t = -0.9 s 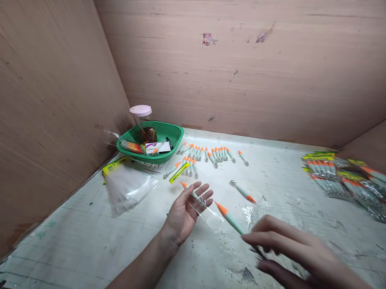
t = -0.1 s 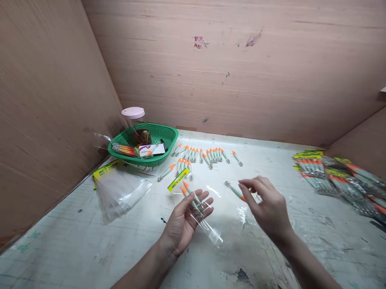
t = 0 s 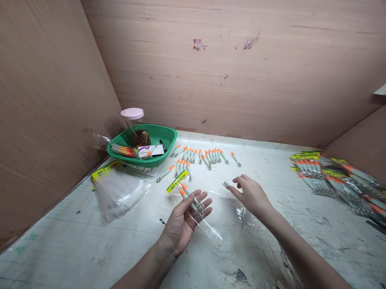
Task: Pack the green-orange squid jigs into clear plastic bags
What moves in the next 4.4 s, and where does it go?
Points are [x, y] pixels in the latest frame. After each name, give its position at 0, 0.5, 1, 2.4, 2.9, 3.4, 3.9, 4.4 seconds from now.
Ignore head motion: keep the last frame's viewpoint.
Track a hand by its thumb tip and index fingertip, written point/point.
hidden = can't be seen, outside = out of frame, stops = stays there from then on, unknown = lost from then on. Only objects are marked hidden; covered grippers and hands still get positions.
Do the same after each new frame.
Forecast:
clear plastic jig bag with yellow header: [192, 206] [190, 206] [195, 208] [192, 206] [193, 207] [198, 215] [201, 215] [195, 215]
green-orange squid jig: [192, 198] [190, 199] [192, 200] [194, 195] [194, 196] [195, 206] [200, 212] [193, 209]
green-orange squid jig: [233, 189] [222, 201] [214, 227] [210, 232] [214, 230] [217, 227] [205, 212] [197, 206]
left hand: [194, 195]/[198, 191] [189, 192]/[192, 188] [194, 195]/[198, 193] [192, 194]/[198, 189] [192, 194]/[198, 189] [191, 194]/[200, 189] [199, 199]/[207, 197] [196, 198]/[198, 195]
right hand: [230, 184]/[233, 186] [231, 213]/[224, 216] [241, 251]/[222, 234] [238, 256]/[227, 250] unknown

